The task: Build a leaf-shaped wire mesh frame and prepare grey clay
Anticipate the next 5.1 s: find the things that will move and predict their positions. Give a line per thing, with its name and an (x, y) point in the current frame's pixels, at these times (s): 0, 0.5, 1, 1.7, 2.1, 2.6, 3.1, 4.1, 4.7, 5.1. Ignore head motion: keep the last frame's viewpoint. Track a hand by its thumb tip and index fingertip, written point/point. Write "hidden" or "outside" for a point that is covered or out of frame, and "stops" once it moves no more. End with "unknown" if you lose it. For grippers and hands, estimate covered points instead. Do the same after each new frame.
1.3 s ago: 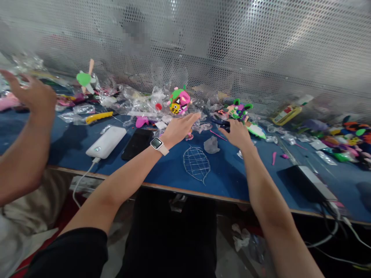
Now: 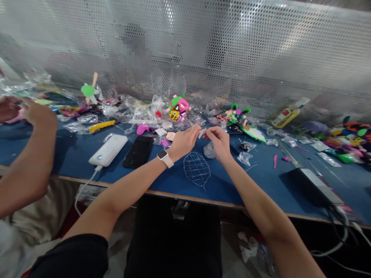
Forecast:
leaf-shaped wire mesh frame: (197, 169) (197, 169) (197, 169) (197, 169) (197, 169) (197, 169) (197, 169) (197, 169) (194, 169) (186, 164)
left hand: (197, 131)/(198, 133) (198, 132)/(199, 133) (195, 135)/(199, 133) (197, 133)/(197, 131) (200, 138)/(204, 127) (198, 138)/(203, 132) (199, 142)/(202, 140) (190, 139)/(190, 138) (192, 155)/(194, 154) (183, 153)/(181, 155)

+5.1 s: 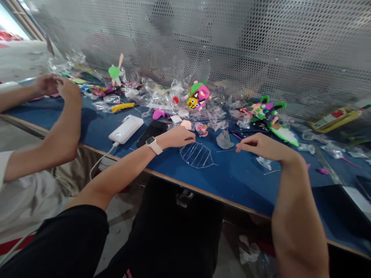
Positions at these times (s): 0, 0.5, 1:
leaf-shaped wire mesh frame: (196, 154) (198, 148) (201, 148)
left hand: (194, 143)/(192, 145) (192, 135)/(190, 138) (188, 138)/(192, 137)
right hand: (233, 145)/(236, 154) (235, 145)/(237, 153) (215, 144)/(213, 146)

